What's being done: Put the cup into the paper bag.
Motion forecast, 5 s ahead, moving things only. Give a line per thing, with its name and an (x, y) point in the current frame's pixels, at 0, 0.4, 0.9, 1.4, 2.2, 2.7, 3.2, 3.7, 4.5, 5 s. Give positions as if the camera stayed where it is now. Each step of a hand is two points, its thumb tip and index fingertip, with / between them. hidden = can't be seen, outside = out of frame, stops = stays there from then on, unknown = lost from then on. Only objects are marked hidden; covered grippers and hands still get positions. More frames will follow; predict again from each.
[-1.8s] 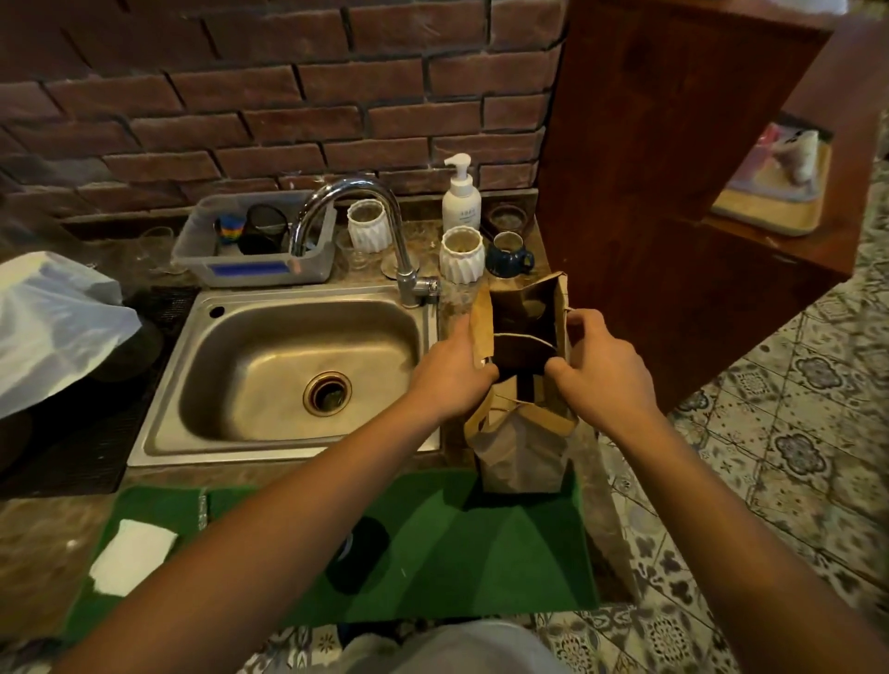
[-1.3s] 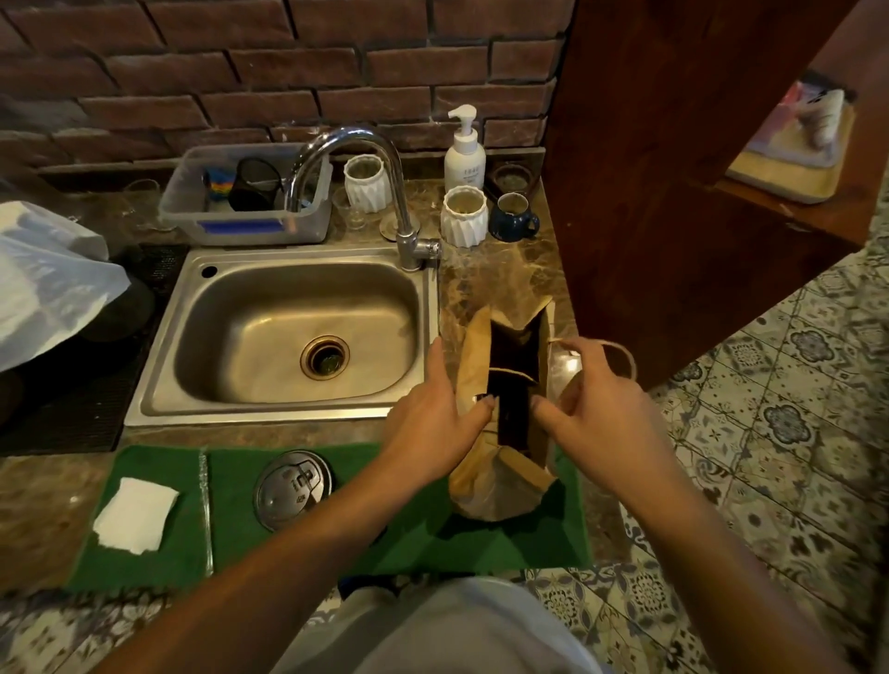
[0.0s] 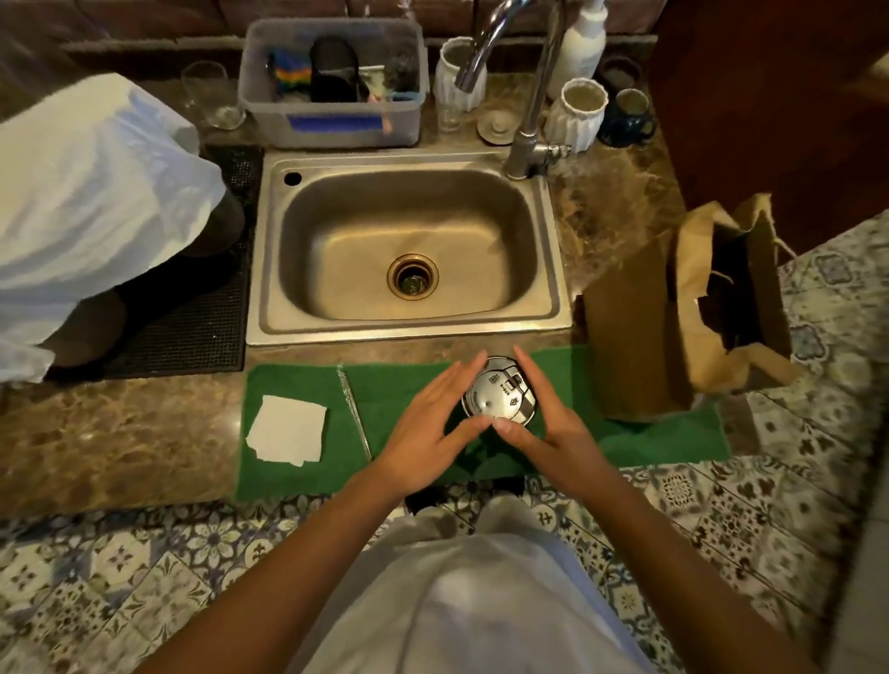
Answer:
brown paper bag: (688, 317) (688, 317) (688, 317) (688, 317) (682, 333) (662, 325) (670, 342) (653, 341) (660, 360) (665, 360)
blue cup with black lid: (499, 395) (499, 395) (533, 365) (805, 273) outside outside (888, 208) outside (783, 282) (736, 309)
left hand: (498, 414)/(487, 348) (494, 428)/(484, 354) (558, 412)/(527, 305) outside/(784, 142) (699, 295)/(692, 223) (660, 292)/(639, 250) (678, 302)/(647, 243) (646, 307)/(633, 264) (656, 312)/(626, 266) (662, 314)/(635, 259)
right hand: (492, 424)/(512, 349) (489, 438)/(513, 348) (542, 421)/(553, 309) outside/(862, 173) outside outside outside outside (801, 335)/(778, 229) (764, 355)/(723, 262)

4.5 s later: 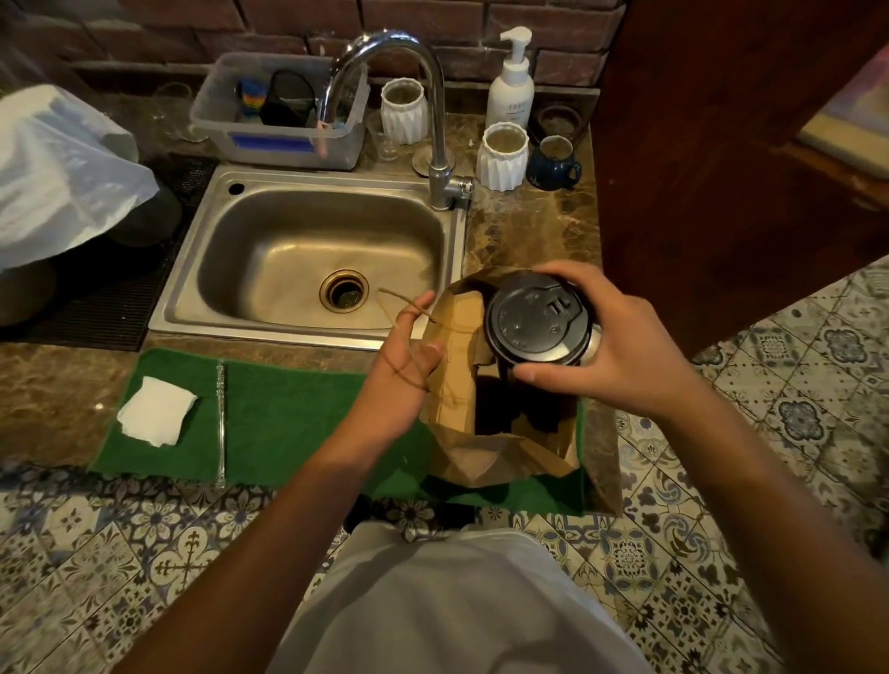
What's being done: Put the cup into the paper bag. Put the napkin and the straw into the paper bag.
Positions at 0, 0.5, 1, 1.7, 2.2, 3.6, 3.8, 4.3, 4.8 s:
brown paper bag: (497, 396) (498, 397) (490, 389) (487, 372) (488, 384) stops
blue cup with black lid: (539, 324) (523, 349) (495, 330) (492, 318) (486, 327) stops
white napkin: (156, 411) (156, 411) (156, 411) (156, 411) (156, 411) (157, 403) (169, 411) (167, 411) (176, 435)
wrapped straw: (221, 422) (221, 422) (221, 422) (221, 422) (221, 422) (208, 409) (207, 411) (212, 371) (201, 398)
left hand: (444, 340)/(430, 292) (441, 342)/(428, 286) (436, 331)/(430, 266) (423, 318)/(420, 275) (385, 313)/(382, 286) (142, 413)/(132, 380) (156, 423)/(151, 390) (150, 393)/(144, 360) (133, 419)/(148, 393)
right hand: (519, 374)/(532, 269) (521, 395)/(511, 299) (491, 364)/(478, 292) (484, 325)/(493, 280) (369, 228)/(381, 230) (201, 412)/(224, 419) (208, 413)/(217, 417) (212, 381)/(214, 401) (197, 418)/(211, 423)

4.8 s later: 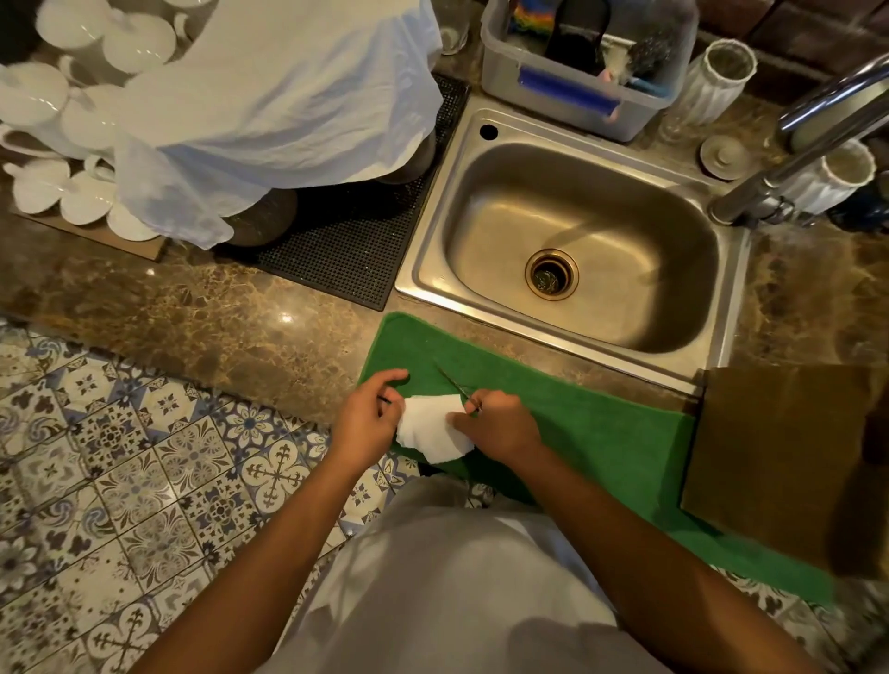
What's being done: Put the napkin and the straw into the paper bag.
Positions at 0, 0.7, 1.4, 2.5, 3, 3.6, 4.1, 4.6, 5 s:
brown paper bag: (789, 466) (789, 466) (789, 466) (807, 444) (781, 463) (794, 452) (813, 451) (793, 449) (780, 445)
white napkin: (433, 427) (559, 446) (841, 559) outside outside outside outside hidden hidden
wrapped straw: (461, 392) (607, 403) (855, 482) outside outside outside outside outside hidden
left hand: (394, 400)/(406, 373) (528, 434)/(550, 381) (800, 505)/(781, 502) outside outside outside outside outside outside
right hand: (451, 411)/(471, 422) (584, 434)/(591, 437) (873, 537)/outside outside outside outside outside outside outside

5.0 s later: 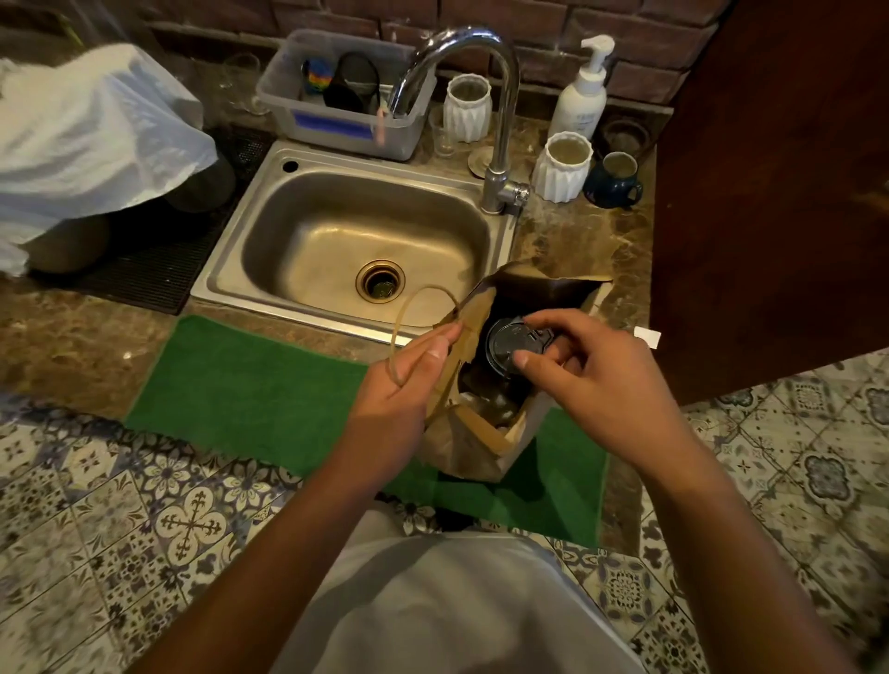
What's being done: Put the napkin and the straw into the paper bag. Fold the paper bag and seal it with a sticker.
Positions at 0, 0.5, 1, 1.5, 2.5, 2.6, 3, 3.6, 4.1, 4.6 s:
brown paper bag: (503, 382) (504, 386) (493, 386) (434, 397) (422, 423) (424, 427) (419, 428) (409, 432) (410, 424) (428, 414)
left hand: (445, 344)/(464, 328) (519, 456)/(450, 338) (458, 418)/(447, 359) (369, 362)/(380, 326) (398, 381)/(406, 380) (404, 394)/(404, 389) (398, 408)/(401, 402) (400, 398)/(393, 388) (363, 401)/(367, 405) (386, 386)/(393, 389)
right hand: (522, 352)/(522, 317) (546, 321)/(576, 271) (519, 322)/(550, 270) (514, 381)/(523, 375) (477, 385)/(481, 375) (479, 388)/(485, 374) (479, 375)/(480, 369) (408, 387)/(412, 385) (435, 382)/(439, 374) (489, 366)/(495, 359)

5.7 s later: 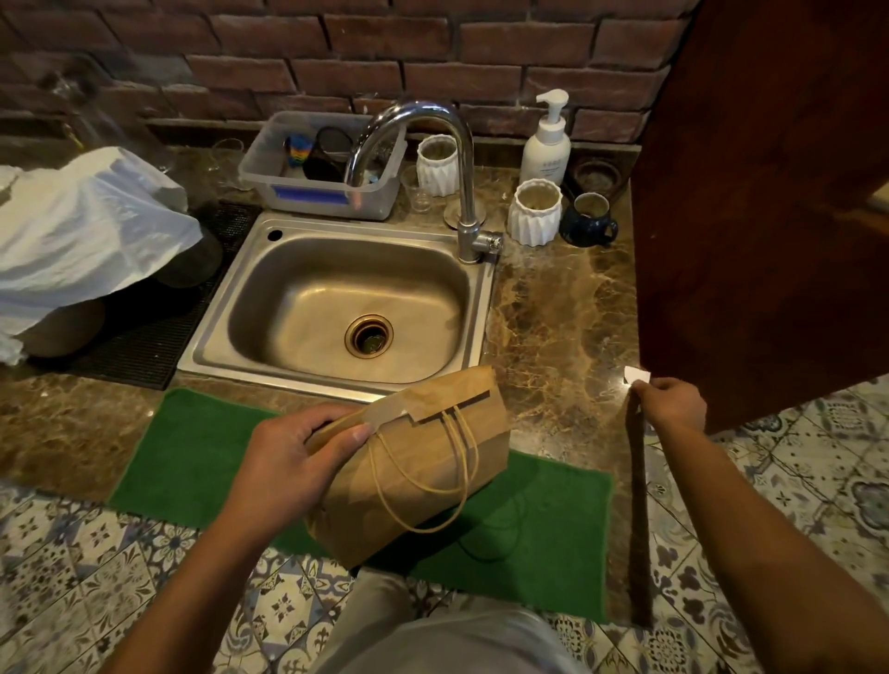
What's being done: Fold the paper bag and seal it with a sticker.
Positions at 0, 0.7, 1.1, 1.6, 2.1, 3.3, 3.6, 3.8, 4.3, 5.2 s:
brown paper bag: (414, 461) (409, 464) (403, 461) (360, 460) (336, 445) (352, 455) (353, 452) (352, 454) (340, 456) (339, 468)
small white sticker: (636, 377) (633, 373) (519, 338) (357, 398) (312, 399) (351, 433) (332, 435) (333, 446) (337, 457) (306, 462)
left hand: (365, 430)/(368, 419) (356, 440)/(361, 415) (347, 433)/(350, 425) (327, 415)/(341, 398) (311, 391)/(323, 381) (327, 456)/(348, 459) (320, 455)/(341, 454) (328, 466)/(346, 462) (315, 455)/(345, 469) (310, 456)/(290, 492)
right hand: (639, 383)/(649, 385) (648, 374)/(645, 380) (516, 346)/(522, 342) (347, 409)/(355, 386) (302, 406)/(317, 392) (341, 440)/(352, 451) (334, 437)/(339, 448) (333, 446)/(346, 455) (322, 448)/(362, 478) (314, 432)/(338, 433)

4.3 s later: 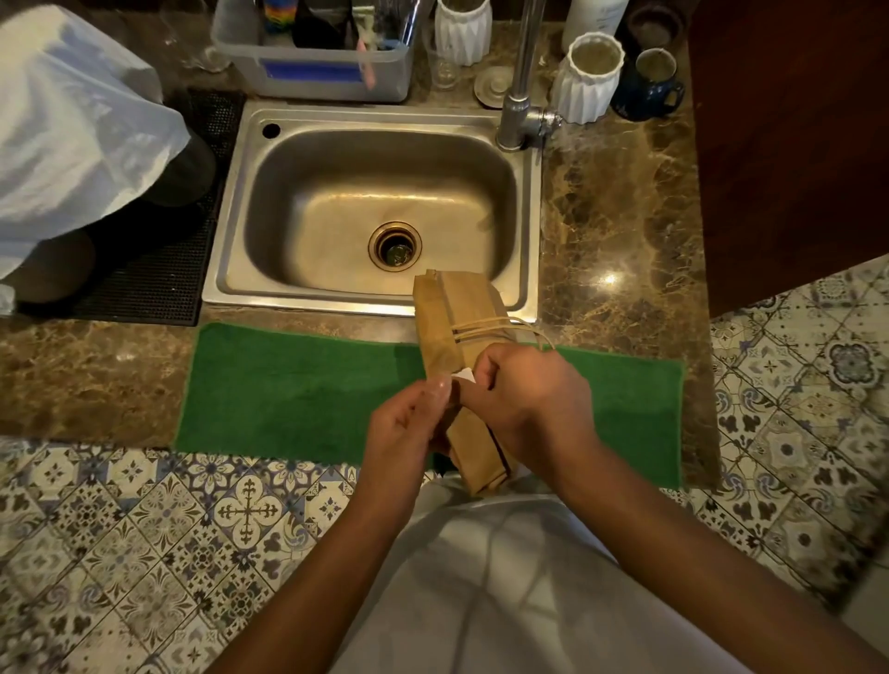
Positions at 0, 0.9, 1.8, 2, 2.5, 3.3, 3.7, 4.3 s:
small white sticker: (463, 377) (430, 385) (437, 355) (439, 347) (452, 333) (440, 332) (439, 334) (445, 324)
left hand: (450, 377)/(473, 388) (431, 379)/(413, 416) (440, 357)/(426, 368) (449, 352)/(427, 361) (439, 348)/(430, 354) (438, 337)/(418, 354) (437, 336)/(414, 354) (421, 342)/(413, 341)
right hand: (446, 370)/(490, 395) (455, 354)/(473, 353) (439, 364)/(442, 342) (431, 372)/(450, 353) (463, 352)/(482, 345) (447, 342)/(454, 321) (446, 351)/(469, 329) (445, 340)/(457, 316)

